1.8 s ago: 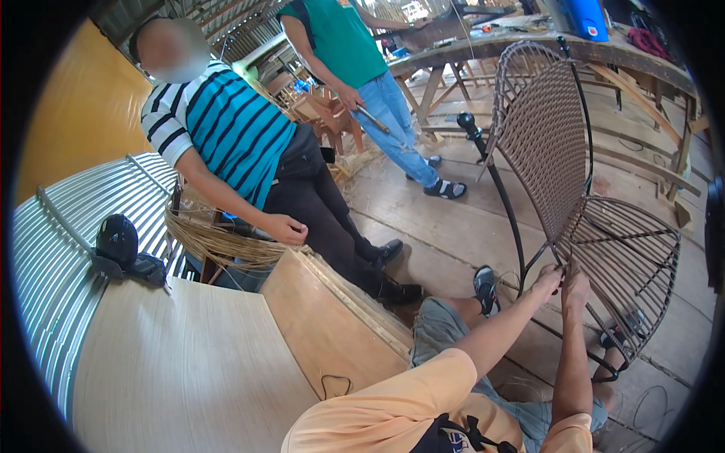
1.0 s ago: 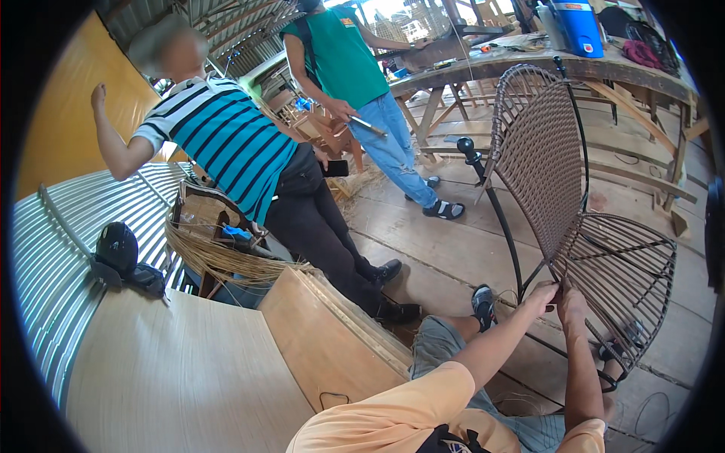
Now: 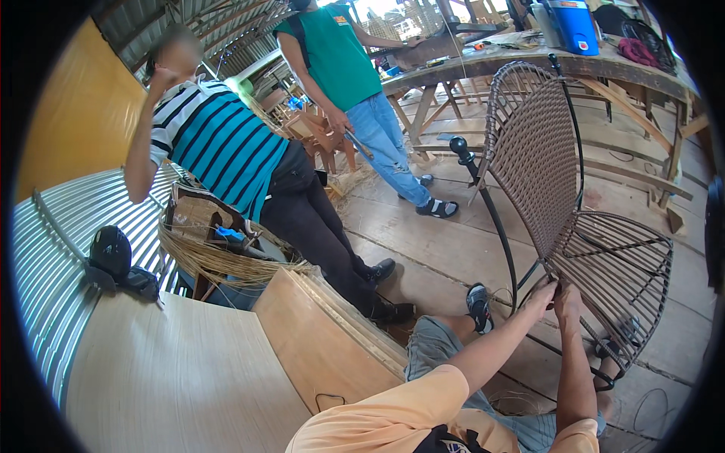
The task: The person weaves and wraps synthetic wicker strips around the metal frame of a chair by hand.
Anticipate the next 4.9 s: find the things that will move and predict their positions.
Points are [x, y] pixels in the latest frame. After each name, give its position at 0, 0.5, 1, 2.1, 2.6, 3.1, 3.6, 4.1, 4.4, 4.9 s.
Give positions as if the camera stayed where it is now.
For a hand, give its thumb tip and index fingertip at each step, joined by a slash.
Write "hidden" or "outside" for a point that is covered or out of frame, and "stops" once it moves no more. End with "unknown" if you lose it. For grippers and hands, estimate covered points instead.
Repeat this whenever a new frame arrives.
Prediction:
long brown synthetic wicker strip: [556, 290] [545, 295] [509, 330] [336, 365] [387, 229] [429, 251] [436, 251] [443, 255] [443, 257] [452, 261]
left hand: [556, 278]/[559, 280] [540, 296]/[535, 301] [474, 324]/[479, 332] [244, 299]/[247, 305] [327, 303]/[325, 304] [342, 305]/[339, 303] [349, 304]/[346, 304] stops

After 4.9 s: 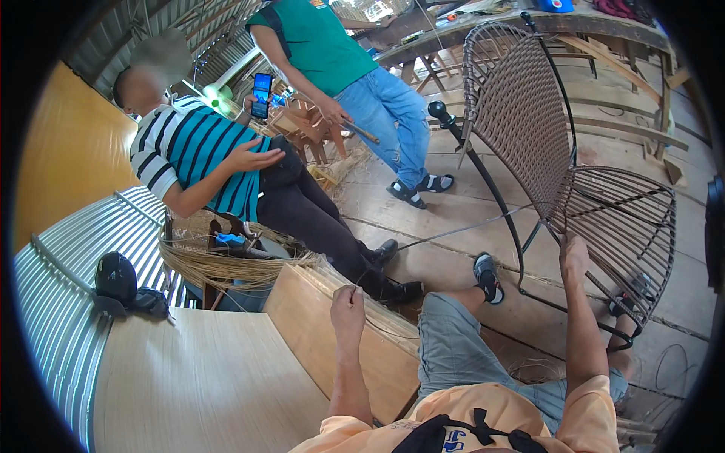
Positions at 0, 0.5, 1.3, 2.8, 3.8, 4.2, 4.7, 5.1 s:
left hand: [358, 290]/[355, 290] [375, 288]/[371, 287] [381, 291]/[378, 291] stops

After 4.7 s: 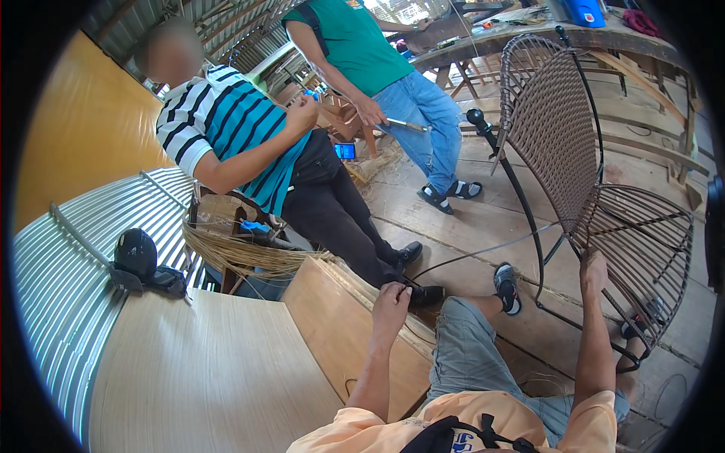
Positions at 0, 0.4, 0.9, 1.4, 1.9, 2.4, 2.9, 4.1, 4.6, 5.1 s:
long brown synthetic wicker strip: [479, 251] [480, 250] [479, 250] [482, 251] [499, 284] [498, 273] [488, 300] [503, 293] [522, 273] [531, 277]
metal-framed wicker chair: [582, 202] [582, 202] [582, 202] [582, 202] [583, 201] [589, 200] [572, 208] [570, 211] [569, 207] [572, 219]
left hand: [407, 289]/[403, 287] [406, 289]/[402, 287] [406, 288]/[402, 287] [402, 286]/[398, 285] [433, 151]/[431, 141] [474, 113]/[474, 108] [463, 145]/[462, 138] [465, 156]/[447, 135] [563, 275]/[566, 279] [572, 273]/[575, 276]
right hand: [587, 251]/[588, 257] [583, 251]/[587, 256] [584, 250]/[587, 254] [584, 249]/[587, 252] [586, 251]/[584, 256] [584, 251]/[582, 256] [575, 265]/[578, 268] [575, 263]/[578, 266] [575, 263]/[577, 268] [579, 268]/[579, 276]

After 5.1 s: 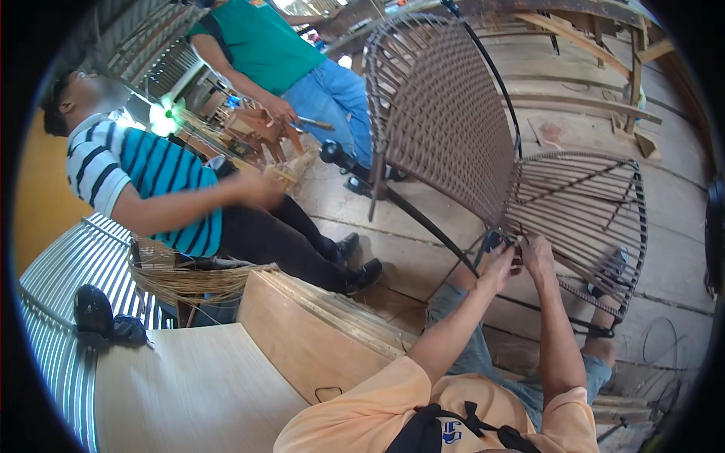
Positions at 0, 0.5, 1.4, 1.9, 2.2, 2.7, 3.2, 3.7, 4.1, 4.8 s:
long brown synthetic wicker strip: [470, 254] [480, 241] [481, 252] [486, 258] [427, 290] [462, 270] [493, 252] [494, 296] [489, 255] [510, 224]
left hand: [514, 241]/[519, 244] [514, 233]/[514, 232] [511, 235]/[515, 233] [510, 238]/[514, 240] [370, 316]/[370, 312] [267, 309]/[263, 303] [514, 241]/[514, 242] [514, 238]/[514, 237] [500, 246]/[501, 249] [344, 319]/[348, 302]
right hand: [521, 236]/[523, 243] [522, 255]/[522, 245] [520, 258]/[520, 252] [523, 255]/[526, 242] [531, 262]/[530, 252] [524, 231]/[530, 229] [536, 221]/[537, 220] [560, 270]/[557, 265] [532, 261]/[532, 250] [516, 208]/[519, 206]

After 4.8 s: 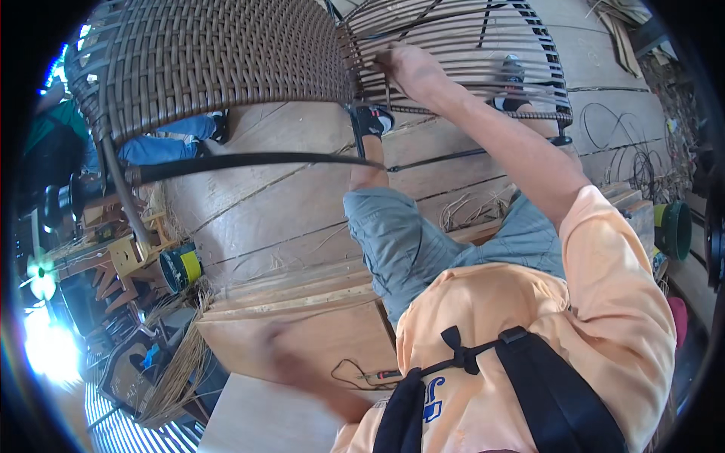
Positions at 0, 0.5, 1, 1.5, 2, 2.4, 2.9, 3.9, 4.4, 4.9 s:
long brown synthetic wicker strip: [386, 86] [381, 117] [391, 111] [324, 253] [384, 76] [353, 189] [397, 128] [299, 247] [386, 137] [399, 178]
left hand: [281, 326]/[271, 303] [395, 105]/[398, 109] [396, 100]/[399, 99] [271, 355]/[281, 364] [429, 207]/[425, 193] [385, 108]/[398, 115] [389, 100]/[393, 104] [225, 383]/[217, 375] [388, 105]/[396, 112] [388, 102]/[389, 99]
right hand: [383, 68]/[384, 65] [450, 79]/[445, 70] [437, 108]/[430, 98] [394, 157]/[383, 149] [375, 53]/[369, 52] [460, 69]/[448, 57] [465, 110]/[454, 101] [371, 70]/[372, 71] [439, 56]/[429, 48] [443, 119]/[433, 110]

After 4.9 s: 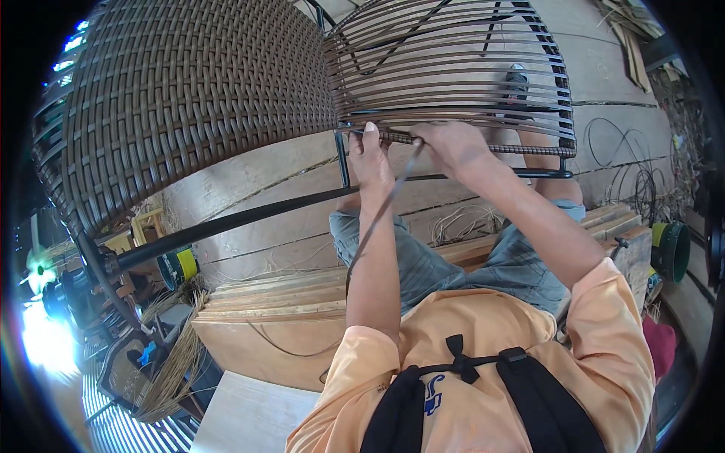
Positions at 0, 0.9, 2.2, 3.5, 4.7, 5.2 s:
long brown synthetic wicker strip: [383, 206] [276, 320] [397, 193] [329, 242] [393, 244] [360, 244]
left hand: [373, 124]/[375, 120] [232, 437]/[245, 443] [368, 117]/[376, 124] [285, 368]/[288, 375] [378, 143]/[364, 134] [367, 347]/[362, 347]
right hand: [431, 146]/[421, 135] [370, 185]/[360, 174] [472, 137]/[467, 133] [411, 170]/[408, 166] [401, 138]/[397, 139] [388, 184]/[381, 187]

